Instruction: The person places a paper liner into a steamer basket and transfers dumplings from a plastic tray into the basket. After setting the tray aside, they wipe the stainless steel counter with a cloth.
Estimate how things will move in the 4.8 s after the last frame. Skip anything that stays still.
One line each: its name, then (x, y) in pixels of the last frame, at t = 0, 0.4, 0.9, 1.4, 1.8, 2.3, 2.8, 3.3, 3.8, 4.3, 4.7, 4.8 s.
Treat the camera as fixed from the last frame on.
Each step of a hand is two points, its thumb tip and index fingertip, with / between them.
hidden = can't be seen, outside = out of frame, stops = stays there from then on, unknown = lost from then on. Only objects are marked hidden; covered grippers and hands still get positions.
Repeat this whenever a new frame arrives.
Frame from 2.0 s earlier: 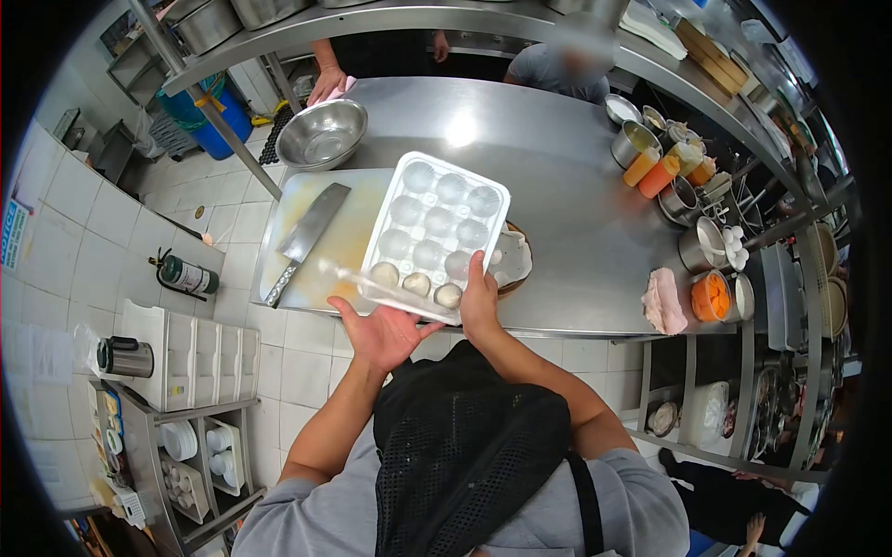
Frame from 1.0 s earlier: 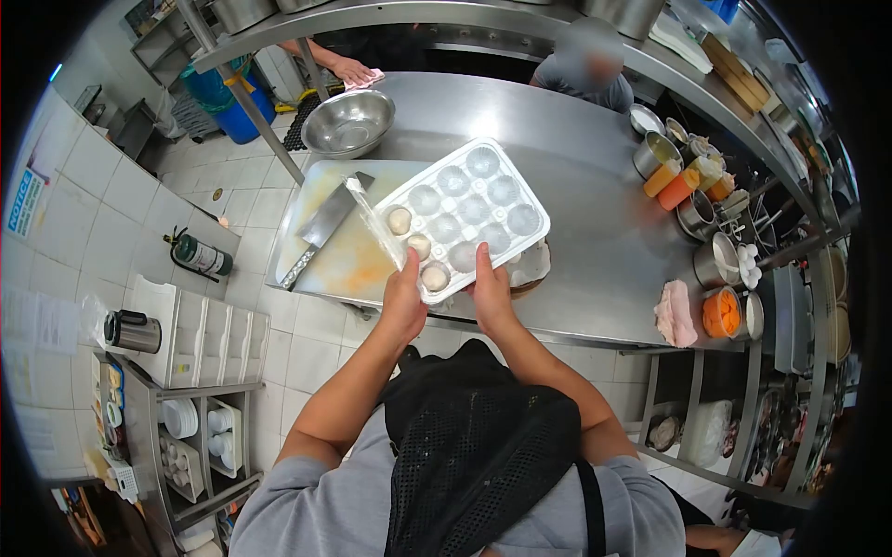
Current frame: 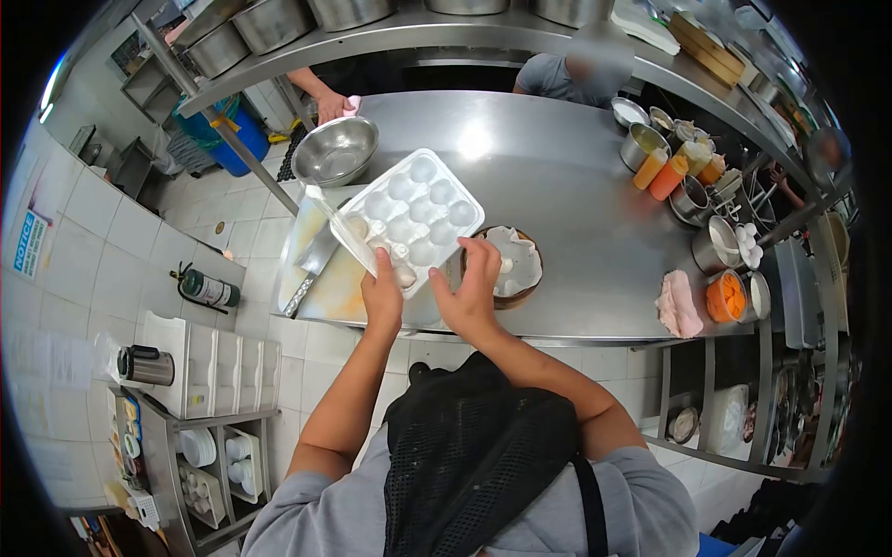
white plastic dumpling tray: (410, 223) (431, 227) (454, 240) (435, 231) (424, 230) (426, 239) (405, 247) (389, 255) (387, 260) (389, 263) (413, 260) (425, 263)
white dumpling: (403, 276) (413, 284) (427, 294) (421, 294) (413, 292) (420, 297) (474, 278) (516, 265) (512, 279) (511, 284) hidden hidden
white dumpling: (381, 251) (393, 252) (397, 255) (400, 257) (386, 256) (392, 262) (371, 270) (355, 278) (354, 285) (355, 286) (373, 283) (381, 285)
white dumpling: (355, 227) (375, 225) (408, 230) (386, 228) (369, 227) (377, 234) (354, 243) (337, 254) (335, 260) (336, 262) (357, 256) (367, 256)
left hand: (378, 245)/(394, 250) (388, 250)/(402, 258) (412, 261)/(420, 275) (398, 260)/(408, 268) (381, 258)/(399, 266) (388, 264)/(400, 267) (366, 268)/(378, 272) (345, 277)/(363, 280) (342, 281)/(363, 285) (344, 284)/(364, 287) (351, 285)/(380, 286) (356, 285)/(387, 287)
right hand: (447, 258)/(471, 235) (418, 298)/(415, 268) (425, 305)/(422, 275) (422, 304)/(421, 284) (417, 308)/(416, 288) (426, 317)/(417, 285) (472, 289)/(464, 260) (519, 267)/(513, 254) (518, 279)/(516, 267) (517, 287)/(510, 280) (482, 257)/(486, 239) (484, 253)/(486, 240)

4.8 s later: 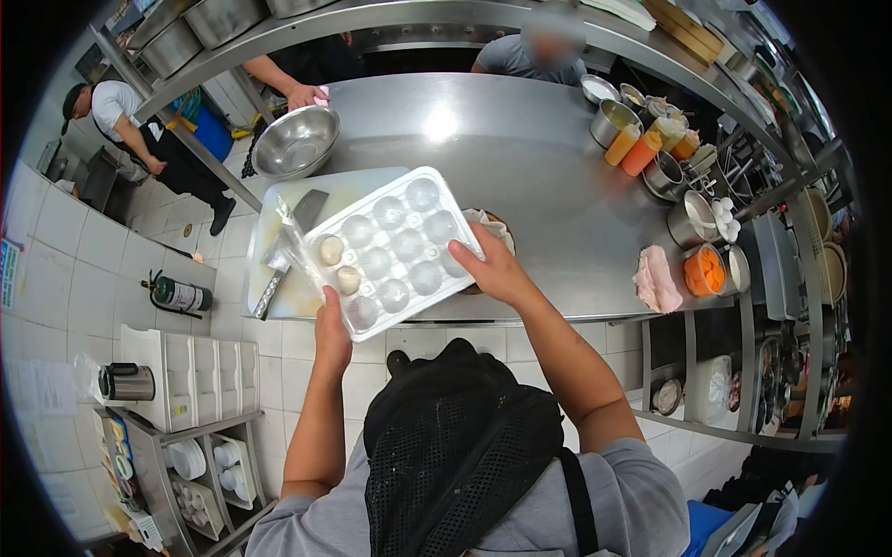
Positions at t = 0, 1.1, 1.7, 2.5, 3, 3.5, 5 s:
white plastic dumpling tray: (392, 253) (466, 264) (475, 244) (471, 233) (480, 240) (461, 234) (352, 252)
white dumpling: (347, 280) (414, 265) (424, 253) hidden hidden (449, 255) (495, 248)
white dumpling: (330, 251) (415, 228) (417, 218) hidden hidden (410, 216) (293, 259)
left hand: (322, 282)/(355, 280) (399, 239)/(422, 251) (412, 230)/(422, 237) (430, 238)/(428, 245) (429, 244)/(434, 238) (397, 228)/(418, 228) (277, 272)/(303, 254)
right hand: (452, 240)/(454, 225) (528, 282)/(510, 282) (535, 263)/(572, 238) (432, 251)/(443, 251) (443, 246)/(451, 251) (467, 250)/(451, 242) (502, 248)/(491, 240)

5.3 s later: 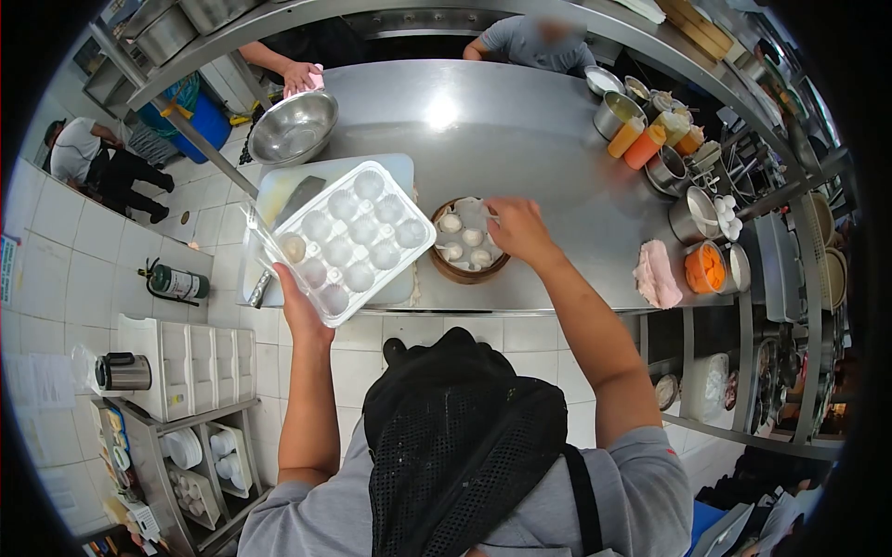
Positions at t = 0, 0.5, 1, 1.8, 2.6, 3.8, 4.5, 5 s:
white plastic dumpling tray: (351, 242) hidden hidden (358, 245) (429, 269) (434, 278) (440, 218) (338, 222)
white dumpling: (291, 248) hidden hidden (299, 249) (373, 246) (381, 261) (447, 224) (490, 203)
right hand: (493, 225)/(485, 211) (497, 209)/(502, 202) (492, 204)/(500, 200) (491, 200)/(488, 203) (442, 210)/(451, 187) (426, 268)/(431, 237) (450, 221)/(422, 214) (490, 200)/(481, 192)

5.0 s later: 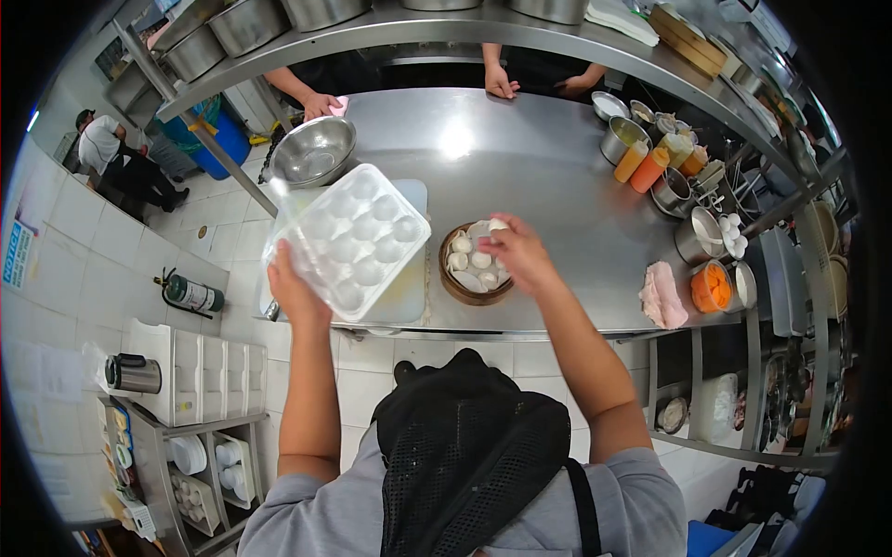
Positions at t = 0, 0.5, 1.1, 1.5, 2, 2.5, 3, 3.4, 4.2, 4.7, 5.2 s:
white plastic dumpling tray: (354, 241) (339, 269) (332, 274) (324, 273) (350, 262) (359, 289) (371, 307) (271, 360) (307, 503) (311, 507) (292, 464)
paper-lined bamboo steamer basket: (478, 262) (478, 262) (478, 262) (478, 262) (487, 251) (538, 154) (544, 142) stops
bamboo steamer basket of pink dumplings: hidden hidden hidden hidden hidden hidden hidden hidden (395, 311) (396, 304) (411, 374)
left hand: (282, 240)/(286, 235) (269, 285)/(289, 266) (264, 286)/(285, 270) (256, 275)/(278, 262) (281, 254)/(303, 246) (286, 299)/(306, 289) (295, 323)/(316, 311) (213, 394)/(225, 374) (280, 538)/(285, 523) (281, 539)/(285, 525) (255, 494)/(263, 481)
right hand: (496, 224)/(488, 216) (490, 242)/(481, 224) (494, 243)/(496, 227) (503, 294)/(515, 293) (500, 271)/(515, 281) (544, 165)/(542, 172) (434, 312)/(429, 319) (450, 345)/(443, 344) (405, 309)/(406, 319) (403, 300)/(402, 302) (422, 378)/(424, 384)

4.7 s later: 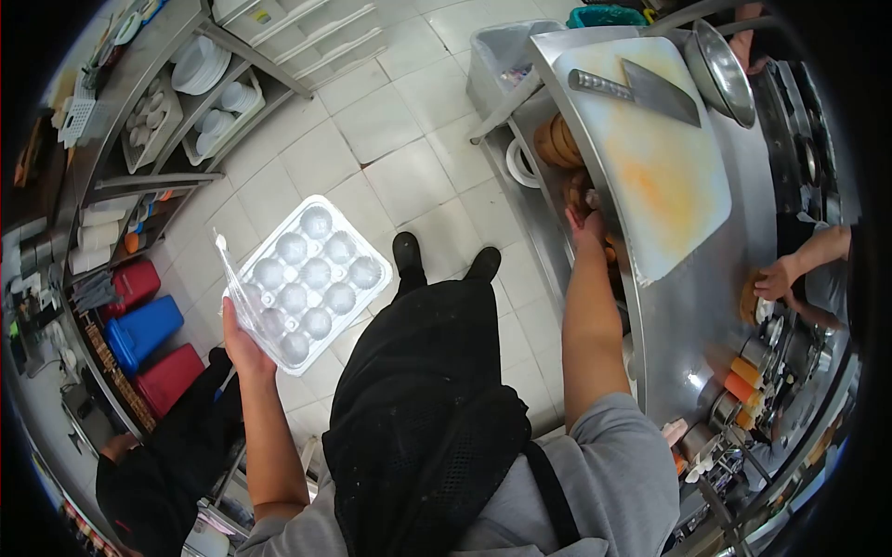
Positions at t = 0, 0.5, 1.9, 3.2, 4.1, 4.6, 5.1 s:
white plastic dumpling tray: (308, 284) (365, 231) (578, 194) outside hidden hidden hidden
bamboo steamer basket of pink dumplings: (580, 194) (549, 271) (730, 348) stops
left hand: (227, 296)/(248, 278) (262, 220)/(293, 209) (493, 138)/(531, 127) outside (403, 244)/(391, 248) (485, 280)/(473, 271) (551, 278)/(544, 271)
right hand: (595, 205)/(587, 201) (568, 301)/(555, 300) (664, 339)/(657, 323) (538, 354)/(537, 354) (512, 416)/(508, 416) (611, 464)/(626, 465) (666, 445)/(682, 444)

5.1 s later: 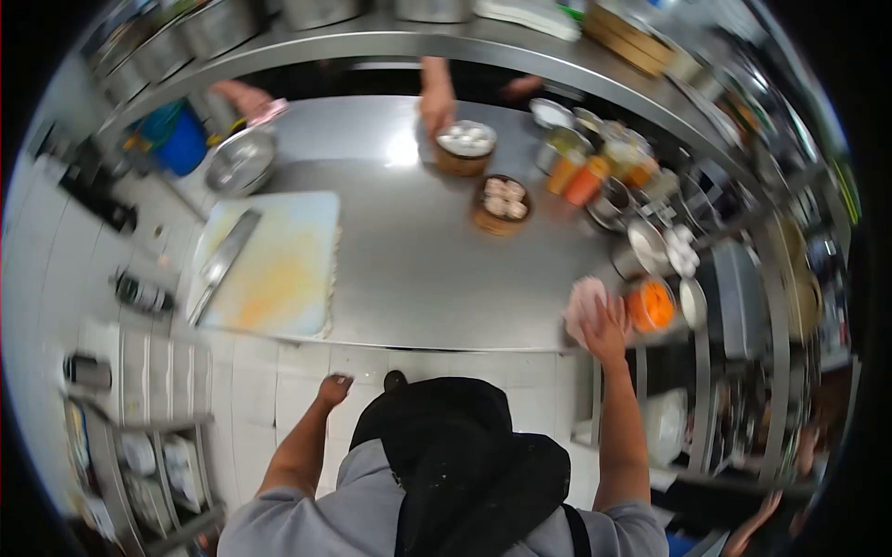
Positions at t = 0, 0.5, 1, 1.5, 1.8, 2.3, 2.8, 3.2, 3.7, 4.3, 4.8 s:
bamboo steamer basket of pink dumplings: (502, 205) (502, 205) (502, 205) (502, 205) (502, 205) (502, 205) (502, 205) (502, 205) (502, 150) hidden hidden
pink cleaning cloth: (591, 311) (441, 258) (359, 266) (534, 302) (581, 318) (425, 156) (395, 249) (497, 253) (499, 204) (486, 219) (413, 327)
left hand: (351, 377)/(350, 377) (412, 499)/(416, 500) (495, 511)/(506, 515) (302, 470)/(304, 473) (303, 447)/(304, 449) (301, 443)/(305, 447) (288, 417)/(290, 423) (278, 378)/(278, 382) (306, 413)/(311, 419) (306, 408)/(307, 412) (314, 371)/(318, 374)
right hand: (583, 320)/(597, 294) (433, 272)/(417, 246) (346, 278)/(328, 267) (523, 307)/(529, 282) (565, 304)/(587, 287) (400, 150)/(414, 130) (382, 255)/(376, 229) (480, 239)/(499, 215) (485, 191)/(497, 170) (471, 213)/(479, 190) (400, 340)/(394, 310)

